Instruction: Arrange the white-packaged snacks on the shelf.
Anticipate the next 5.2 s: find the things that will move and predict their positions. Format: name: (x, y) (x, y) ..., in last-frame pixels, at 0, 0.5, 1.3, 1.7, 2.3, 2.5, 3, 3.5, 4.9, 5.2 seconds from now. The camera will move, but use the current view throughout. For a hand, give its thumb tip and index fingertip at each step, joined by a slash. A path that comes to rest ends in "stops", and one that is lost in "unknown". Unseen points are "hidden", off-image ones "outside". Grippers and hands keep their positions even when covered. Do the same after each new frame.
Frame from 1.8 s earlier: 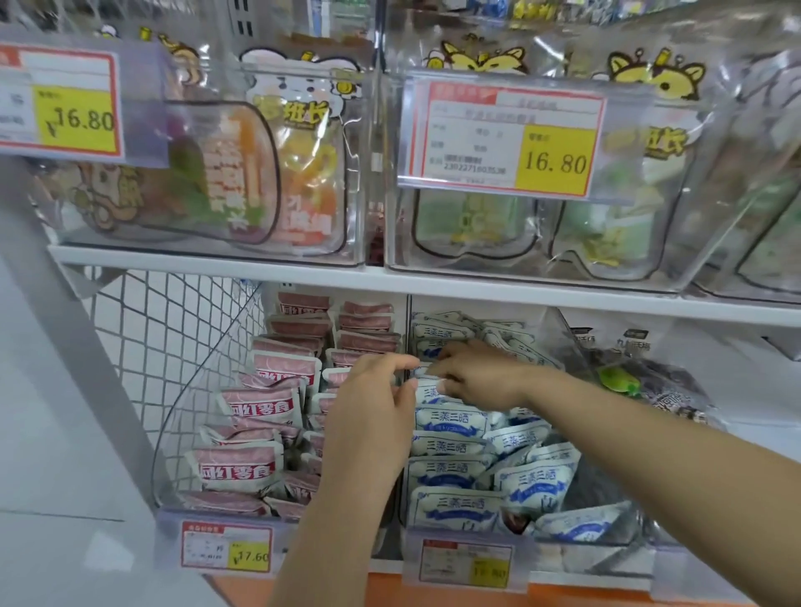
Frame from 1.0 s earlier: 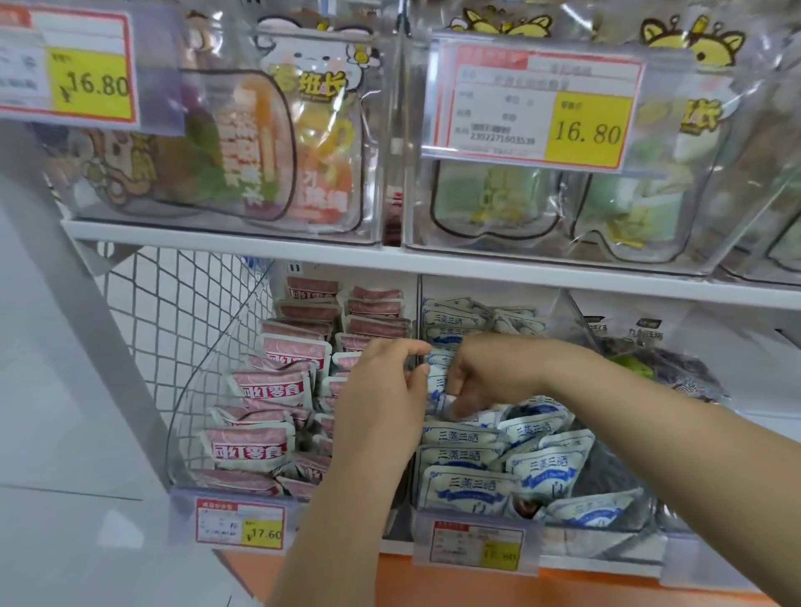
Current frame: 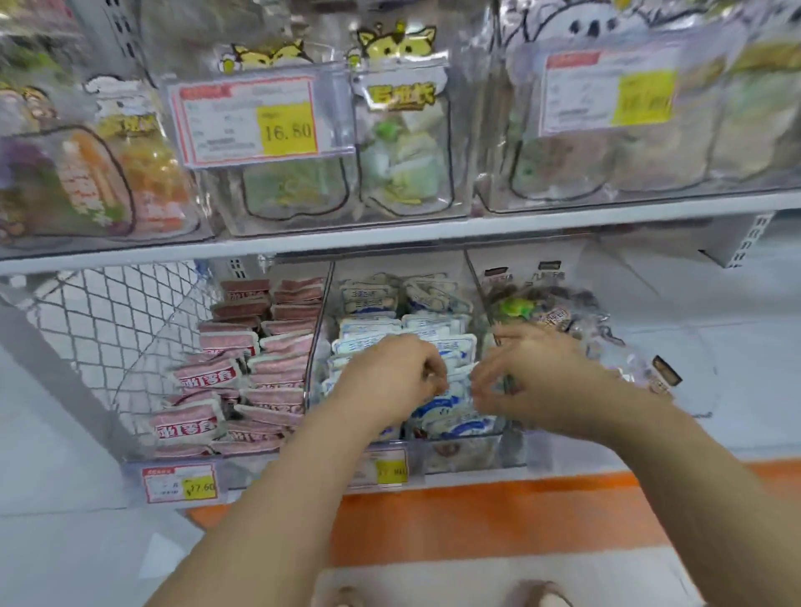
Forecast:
white and blue plum snack packet: (441, 400) (463, 396) (461, 384) (460, 384) (460, 384) (460, 384) (460, 384) (460, 384) (449, 387) hidden
left hand: (442, 375)/(444, 375) (480, 365)/(471, 367) (435, 374)/(414, 385) (435, 345)/(456, 338) (461, 373)/(450, 386) (476, 379)/(464, 380) (471, 391)/(456, 387) (446, 354)/(451, 344) (428, 380)/(432, 389) (438, 394)/(442, 392)
right hand: (467, 397)/(461, 392) (489, 417)/(487, 434) (487, 415)/(493, 422) (483, 420)/(486, 428) (487, 424)/(481, 429) (495, 430)/(476, 427) (505, 440)/(478, 439) (470, 412)/(470, 412) (467, 382)/(480, 389) (459, 369)/(456, 379)

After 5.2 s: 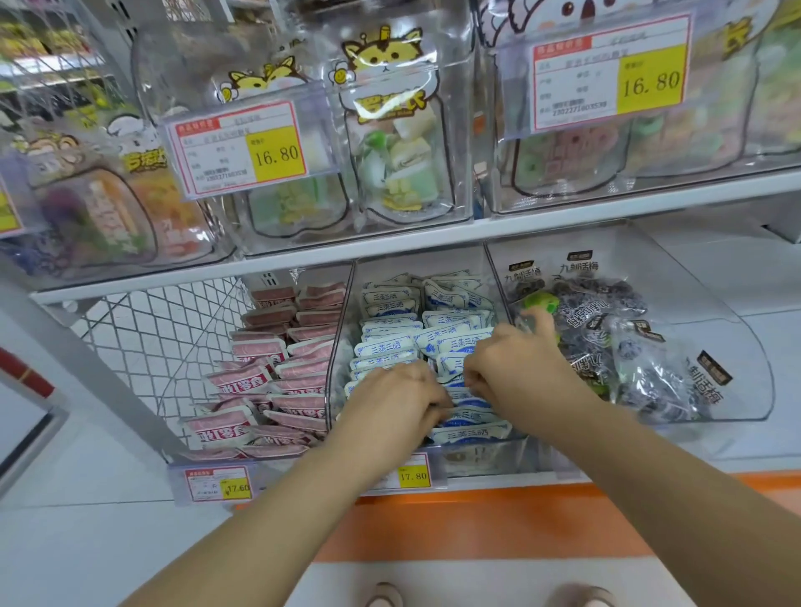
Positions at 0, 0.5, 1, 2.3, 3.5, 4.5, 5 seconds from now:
left hand: (454, 399)/(460, 396) (465, 413)/(456, 390) (464, 417)/(461, 402) (445, 363)/(457, 348) (443, 314)/(444, 302) (438, 326)/(449, 310) (443, 317)/(451, 291)
right hand: (478, 371)/(474, 383) (505, 401)/(495, 402) (478, 390)/(474, 398) (462, 329)/(457, 326) (456, 288)/(454, 280) (470, 284)/(460, 291) (462, 285)/(457, 278)

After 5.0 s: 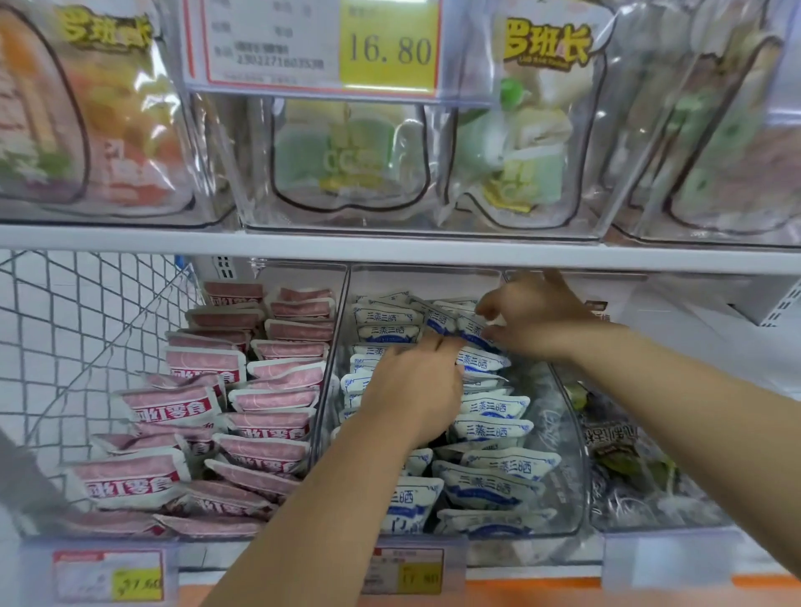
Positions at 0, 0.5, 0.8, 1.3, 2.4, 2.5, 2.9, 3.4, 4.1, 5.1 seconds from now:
white and blue plum snack packet: (437, 322) (437, 322) (437, 322) (437, 322) (441, 284) (436, 283) (413, 290) (380, 285) (382, 285) (396, 283)
left hand: (461, 354)/(469, 324) (459, 357)/(455, 346) (459, 360)/(460, 347) (455, 356)/(462, 346) (420, 261)/(408, 275) (420, 261)/(409, 279) (369, 282)/(372, 298) (347, 287)/(345, 288) (349, 291)/(352, 292) (362, 288)/(368, 284)
right hand: (482, 319)/(473, 310) (497, 295)/(492, 300) (490, 301)/(477, 310) (515, 318)/(479, 317) (494, 322)/(456, 320) (494, 322)/(454, 322) (485, 332)/(455, 327) (443, 321)/(447, 290) (453, 331)/(474, 341) (480, 305)/(471, 317)

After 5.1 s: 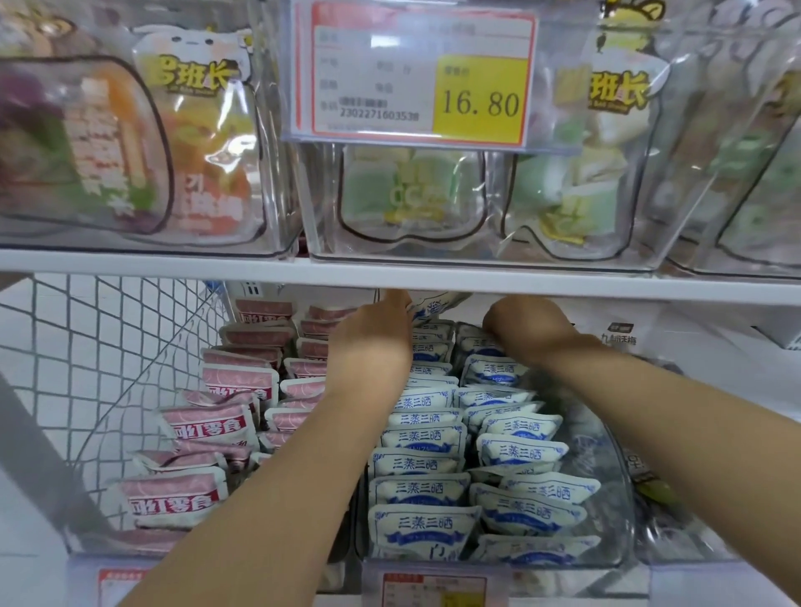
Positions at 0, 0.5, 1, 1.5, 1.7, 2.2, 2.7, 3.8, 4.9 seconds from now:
white and blue plum snack packet: (433, 305) (452, 311) (621, 417) (779, 504) (767, 508) (613, 535) (540, 521) (572, 544) (597, 528)
left hand: (393, 308)/(398, 304) (397, 319)/(405, 306) (576, 369)/(559, 369) (552, 538)/(537, 490) (552, 544)/(533, 491) (533, 541)/(501, 444) (501, 490)/(495, 483) (507, 523)/(510, 515) (564, 511)/(546, 480)
right hand: (507, 325)/(497, 338) (525, 343)/(489, 324) (539, 396)/(535, 358) (693, 429)/(709, 405) (675, 440)/(723, 445) (558, 492)/(550, 441) (544, 487)/(532, 482) (559, 492)/(555, 488) (574, 559)/(582, 538)

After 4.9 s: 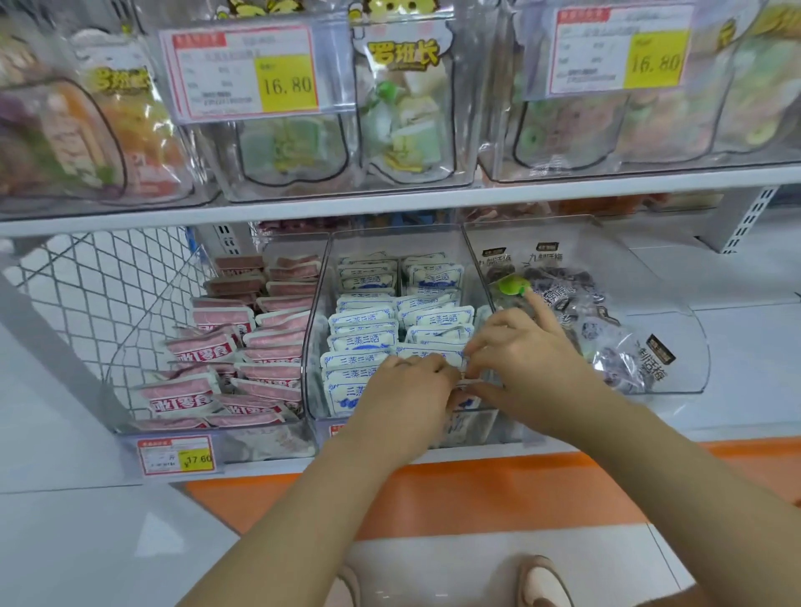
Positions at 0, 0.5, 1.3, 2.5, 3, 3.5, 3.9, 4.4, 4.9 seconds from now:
white and blue plum snack packet: (448, 364) (468, 363) (468, 363) (468, 363) hidden hidden hidden hidden hidden
white and blue plum snack packet: hidden hidden hidden (444, 351) (378, 310) (344, 313) (341, 309) (324, 303) (324, 302)
left hand: (463, 377)/(458, 361) (464, 377)/(460, 378) (429, 378)/(451, 365) (433, 340)/(427, 346) (345, 291)/(350, 293) (307, 299)/(311, 299) (305, 295)/(310, 299) (293, 292)/(295, 297) (292, 291)/(298, 296)
right hand: (471, 408)/(476, 393) (475, 374)/(472, 371) (483, 373)/(466, 378) (483, 379)/(469, 387) (440, 345)/(424, 322) (440, 335)/(433, 334) (478, 315)/(464, 328) (423, 344)/(442, 340) (432, 333)/(429, 332)

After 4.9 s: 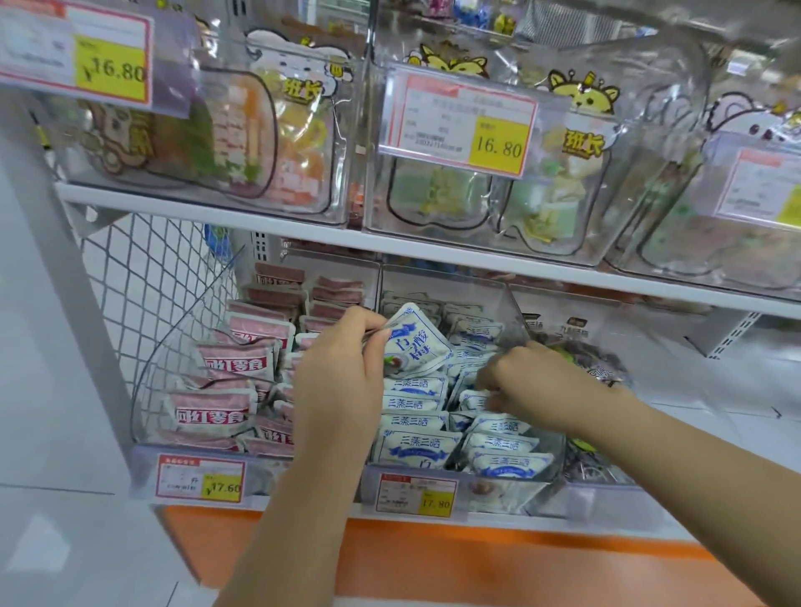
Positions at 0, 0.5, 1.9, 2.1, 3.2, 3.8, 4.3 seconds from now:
right hand: (486, 390)/(479, 387) (476, 386)/(469, 393) (471, 368)/(499, 369) (485, 359)/(495, 368) (465, 353)/(445, 352) (468, 420)/(456, 402) (514, 383)/(511, 401)

